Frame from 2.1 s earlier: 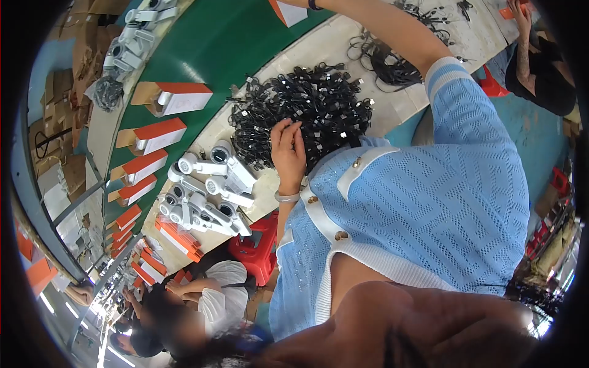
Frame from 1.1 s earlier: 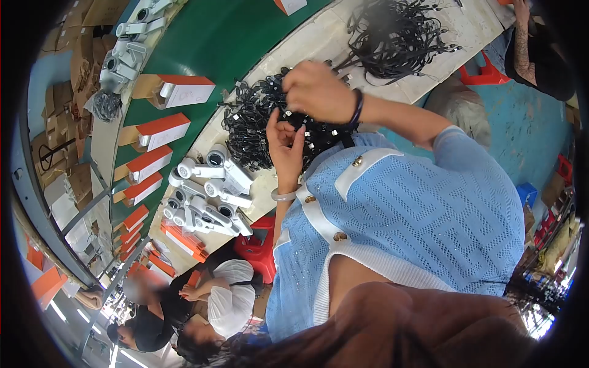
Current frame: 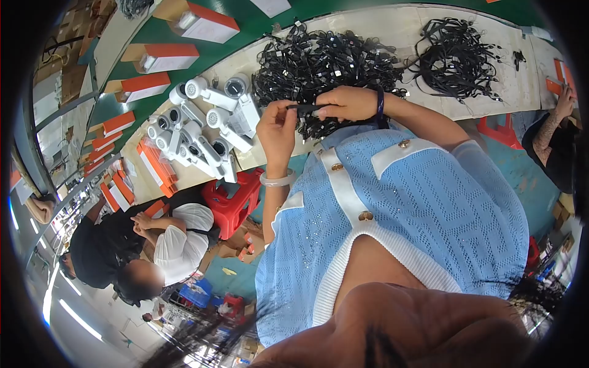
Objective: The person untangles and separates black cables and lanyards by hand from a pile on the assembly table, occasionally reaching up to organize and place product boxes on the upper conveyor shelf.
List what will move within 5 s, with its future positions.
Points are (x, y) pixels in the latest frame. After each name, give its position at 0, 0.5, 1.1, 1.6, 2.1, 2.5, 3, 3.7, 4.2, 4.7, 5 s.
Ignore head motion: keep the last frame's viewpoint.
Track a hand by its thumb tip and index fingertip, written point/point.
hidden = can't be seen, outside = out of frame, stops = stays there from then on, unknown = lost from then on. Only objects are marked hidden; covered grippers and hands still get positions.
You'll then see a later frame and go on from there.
black lanyard: (305, 109) (299, 92) (317, 96) (315, 4) hidden hidden hidden hidden hidden hidden hidden
black lanyard: hidden hidden hidden hidden hidden (418, 66) (386, 35) (288, 110) (303, 97) (296, 90) (308, 97)
left hand: (294, 108)/(291, 103) (280, 84)/(284, 74) (314, 108)/(311, 104) (310, 77)/(310, 67) unknown
right hand: (319, 115)/(323, 117) (314, 99)/(321, 95) (319, 94)/(314, 89) (315, 10)/(304, 5) unknown

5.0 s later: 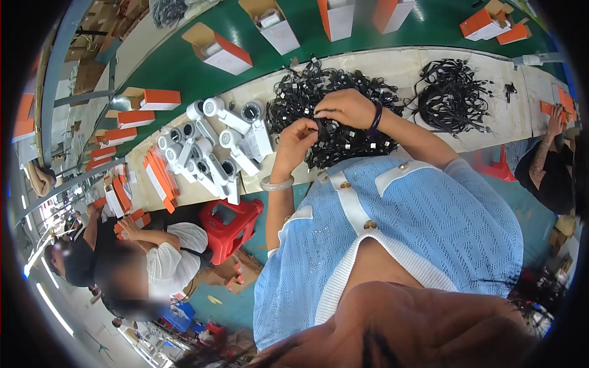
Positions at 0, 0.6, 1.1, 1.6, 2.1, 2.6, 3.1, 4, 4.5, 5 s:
black lanyard: (320, 125) outside hidden hidden hidden hidden hidden hidden hidden hidden
black lanyard: hidden hidden (422, 105) (386, 67) (305, 136) (307, 109) (303, 99) (338, 102) (384, 40) hidden
left hand: (313, 130)/(313, 123) (354, 112)/(358, 99) (411, 101)/(413, 98) (378, 73)/(375, 68) (344, 145)/(342, 138) (293, 114)/(295, 106) (294, 116)/(294, 110) (332, 112)/(332, 105) (376, 87)/(379, 75) (413, 95)/(418, 93)
right hand: (324, 118)/(318, 111) outside outside (383, 70)/(375, 58) (319, 140)/(302, 130) (320, 117)/(325, 113) (318, 81)/(319, 86) (352, 107)/(347, 106) (388, 37)/(381, 27) outside/(396, 0)

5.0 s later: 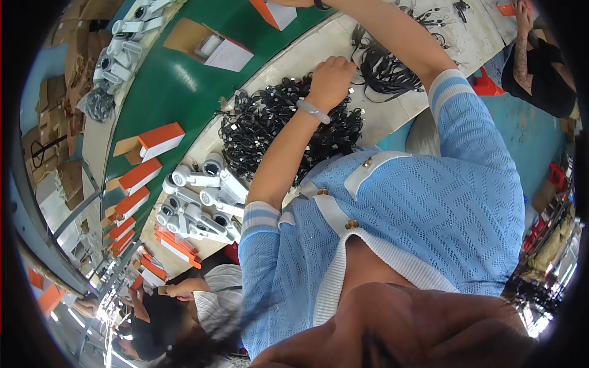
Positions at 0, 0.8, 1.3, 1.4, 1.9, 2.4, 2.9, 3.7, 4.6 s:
black lanyard: (361, 74) (270, 142) (261, 232) (261, 218) (262, 149) (231, 128) (246, 154) (288, 72) hidden
left hand: (349, 76)/(354, 70) (264, 153)/(260, 153) (277, 186)/(273, 178) (285, 188)/(281, 180) (247, 159)/(245, 155) (219, 124)/(217, 115) (233, 143)/(229, 144) (291, 106)/(281, 90) (374, 308)/(405, 276)
right hand: outside (290, 148)/(268, 128) (262, 247)/(245, 247) (258, 244)/(243, 242) (278, 145)/(279, 134) (247, 126)/(257, 118) (258, 155)/(261, 149) (290, 68)/(281, 70) (347, 6)/outside

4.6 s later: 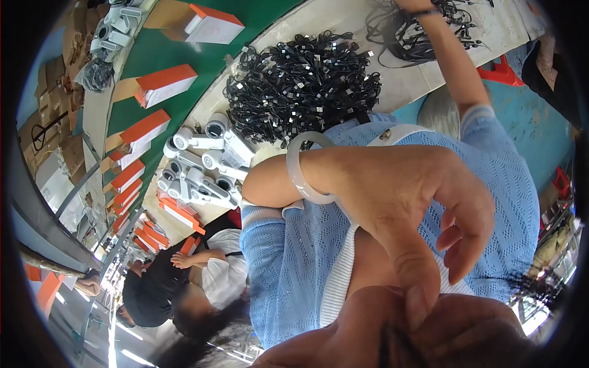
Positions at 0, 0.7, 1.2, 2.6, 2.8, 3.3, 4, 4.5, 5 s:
black lanyard: (396, 28) (385, 68) (264, 81) (258, 104) (278, 103) outside hidden hidden hidden
black lanyard: hidden hidden hidden hidden hidden hidden (385, 33) (350, 38) (274, 144)
left hand: (407, 318)/(440, 277) (351, 70)/(341, 52) (269, 103)/(267, 98) (257, 112)/(250, 106) (275, 111)/(272, 107) (302, 76)/(299, 64) (378, 44)/(377, 42) (341, 45)/(340, 43) (285, 134)/(272, 114)
right hand: outside (332, 34)/(329, 21) outside (278, 109)/(281, 102) (273, 96)/(273, 92) outside outside (344, 24)/(330, 14) (276, 163)/(238, 154)

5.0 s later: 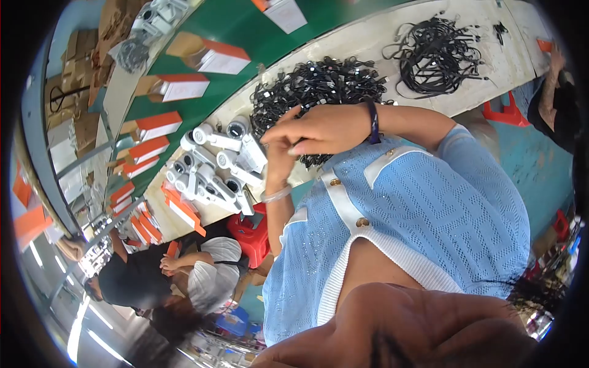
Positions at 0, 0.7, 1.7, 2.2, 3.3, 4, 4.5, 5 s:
black lanyard: (296, 140) (311, 112) (264, 116) (299, 123) hidden hidden hidden hidden
black lanyard: hidden hidden hidden hidden hidden (393, 54) (359, 56) (292, 178)
left hand: (305, 136)/(297, 117) (312, 125)/(319, 128) (268, 122)/(261, 116) (298, 131)/(292, 125) (344, 109)/(346, 101) (383, 66)/(386, 62) (343, 70)/(342, 66) (318, 161)/(312, 142)
right hand: (298, 151)/(266, 137) (302, 97)/(284, 90) (281, 89)/(278, 88) (292, 111)/(289, 108) outside outside (358, 62)/(352, 36) (284, 200)/(266, 193)

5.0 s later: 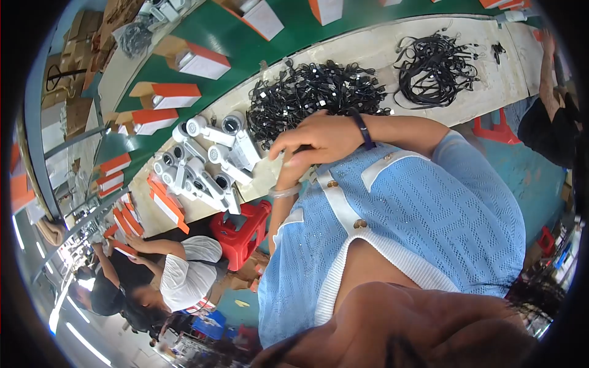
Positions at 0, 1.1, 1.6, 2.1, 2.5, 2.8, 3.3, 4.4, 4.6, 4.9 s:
black lanyard: (302, 149) (299, 63) (298, 96) (341, 117) (394, 10) hidden hidden hidden hidden hidden
black lanyard: hidden hidden hidden hidden hidden hidden (402, 52) (387, 71) (380, 63) (375, 57)
left hand: (327, 139)/(322, 120) (285, 68)/(281, 59) (291, 86)/(285, 81) (331, 114)/(326, 107) (356, 91)/(354, 75) unknown
right hand: (295, 163)/(276, 156) (316, 69)/(323, 68) (313, 105)/(318, 102) (336, 98)/(334, 102) (389, 9)/(387, 1) unknown

